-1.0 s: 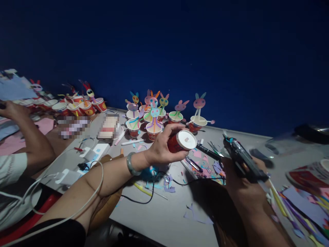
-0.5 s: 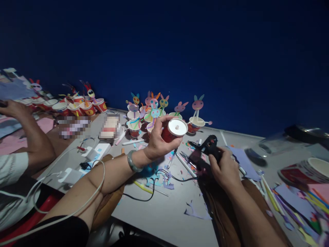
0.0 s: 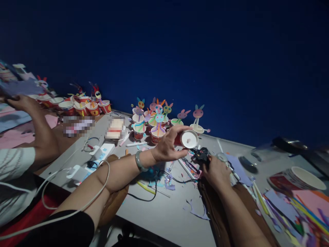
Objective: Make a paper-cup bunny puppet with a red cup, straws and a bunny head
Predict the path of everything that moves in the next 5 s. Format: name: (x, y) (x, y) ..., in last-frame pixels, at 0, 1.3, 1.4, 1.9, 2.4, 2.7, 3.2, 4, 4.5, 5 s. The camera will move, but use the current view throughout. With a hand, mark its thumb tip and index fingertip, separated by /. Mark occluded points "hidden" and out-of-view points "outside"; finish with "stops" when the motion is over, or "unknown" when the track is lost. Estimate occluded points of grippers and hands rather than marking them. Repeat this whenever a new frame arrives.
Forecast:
red paper cup with straws: (186, 139) (194, 153) (195, 149) (190, 152) (184, 149) (180, 152) (182, 153) (185, 165) (186, 165) (187, 153)
left hand: (187, 150)/(188, 128) (194, 173)/(205, 145) (193, 172)/(200, 139) (188, 166)/(192, 139) (184, 156)/(187, 137) (179, 157)/(185, 139) (178, 158)/(189, 141) (182, 171)/(194, 156) (182, 171)/(195, 158) (189, 155)/(190, 141)
right hand: (204, 161)/(208, 156) (199, 149)/(191, 151) (196, 152)/(193, 152) (187, 158)/(192, 157) (184, 160)/(195, 149) (187, 158)/(196, 149) (194, 155)/(197, 151) (192, 159)/(192, 158) (192, 159)/(192, 158) (209, 154)/(210, 145)

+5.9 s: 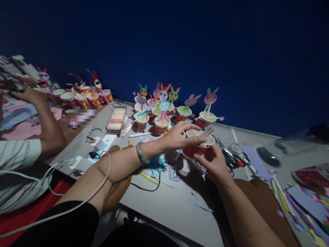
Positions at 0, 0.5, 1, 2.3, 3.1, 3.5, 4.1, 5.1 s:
red paper cup with straws: (197, 145) (196, 152) (193, 156) (190, 152) stops
left hand: (206, 140)/(201, 131) (201, 133)/(201, 135) (206, 145)/(203, 144) (204, 141)/(196, 143) (202, 137)/(193, 138) (201, 137)/(194, 139) (200, 133)/(194, 134) (199, 139)/(190, 139)
right hand: (192, 153)/(197, 140) (201, 160)/(191, 147) (200, 164)/(188, 151) (186, 156)/(188, 143) (184, 156)/(188, 144) (185, 157)/(188, 145) (186, 157)/(188, 144) (185, 155)/(190, 139)

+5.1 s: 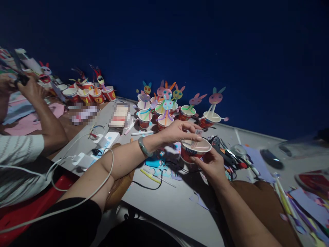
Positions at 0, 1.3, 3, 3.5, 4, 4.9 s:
red paper cup with straws: (194, 150) (190, 132) (188, 158) (186, 167) (188, 167) (192, 171)
yellow glue stick: hidden hidden (192, 124) (218, 145) (217, 152) (212, 158)
left hand: (205, 140)/(195, 139) (197, 114)/(190, 116) (199, 142)/(194, 139) (196, 154)/(190, 153) (199, 152)/(190, 150) (203, 155)/(201, 153)
right hand: (189, 155)/(194, 139) (301, 135)/(306, 134) (188, 126)/(191, 121) (208, 148)/(210, 146) (205, 154)/(211, 146) (201, 156)/(210, 154)

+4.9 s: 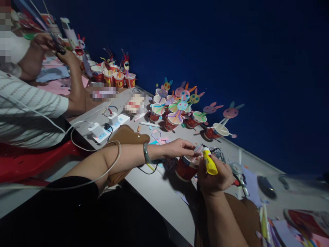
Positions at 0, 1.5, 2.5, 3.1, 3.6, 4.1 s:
red paper cup with straws: (188, 167) (183, 165) (181, 166) (180, 166) (179, 165) (183, 154)
yellow glue stick: (209, 162) (208, 156) (203, 154) (202, 154) (202, 156) (223, 155)
left hand: (202, 156)/(201, 155) (192, 154)/(191, 157) (187, 154)/(188, 157) (187, 153)/(190, 156) (187, 153)/(190, 155) (195, 142)/(188, 144)
right hand: (199, 158)/(209, 157) (200, 153)/(203, 150) (198, 151)/(199, 149) (197, 151)/(199, 149) (196, 153)/(199, 151) (212, 150)/(221, 150)

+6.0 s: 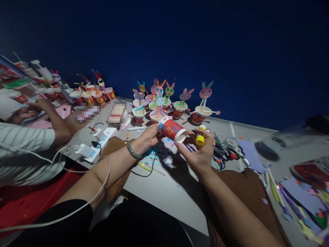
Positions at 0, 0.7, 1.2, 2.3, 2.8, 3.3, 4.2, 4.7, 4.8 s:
yellow glue stick: (201, 136) (202, 135) (207, 134) (205, 134) (205, 135) (207, 135) stops
right hand: (175, 143)/(193, 130) (177, 144)/(196, 130) (180, 142)/(200, 129) (180, 143)/(198, 129) (179, 143)/(198, 130) (181, 143)/(199, 130) (183, 142)/(198, 131) stops

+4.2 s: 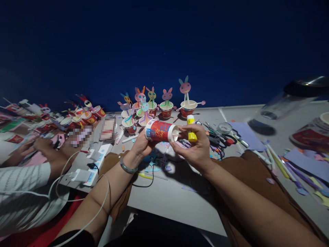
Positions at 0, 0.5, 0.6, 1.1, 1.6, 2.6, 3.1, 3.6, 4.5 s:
red paper cup with straws: (161, 132) (162, 131) (162, 131) (160, 130) (162, 127) (159, 133) (161, 140) (157, 140) (159, 138)
black hot glue gun: (211, 137) (211, 137) (211, 137) (211, 137) (211, 137) (211, 137) (211, 137) (196, 132) (184, 125)
yellow glue stick: (192, 129) (192, 129) (192, 129) (190, 129) (189, 128) (193, 133) (175, 171) (173, 174) (173, 174)
left hand: (158, 126)/(156, 123) (157, 126)/(156, 122) (156, 126)/(156, 122) (155, 126)/(155, 124) (151, 124)/(153, 123) (163, 141)/(161, 130) (161, 146)/(162, 138) (161, 136)/(162, 136) (159, 134)/(158, 137)
right hand: (171, 142)/(181, 128) (171, 141)/(181, 128) (171, 142)/(181, 128) (170, 141)/(180, 127) (170, 140)/(180, 125) (180, 141)/(181, 132) (169, 185)/(169, 169) (202, 139)/(206, 133) (182, 136)/(187, 140)

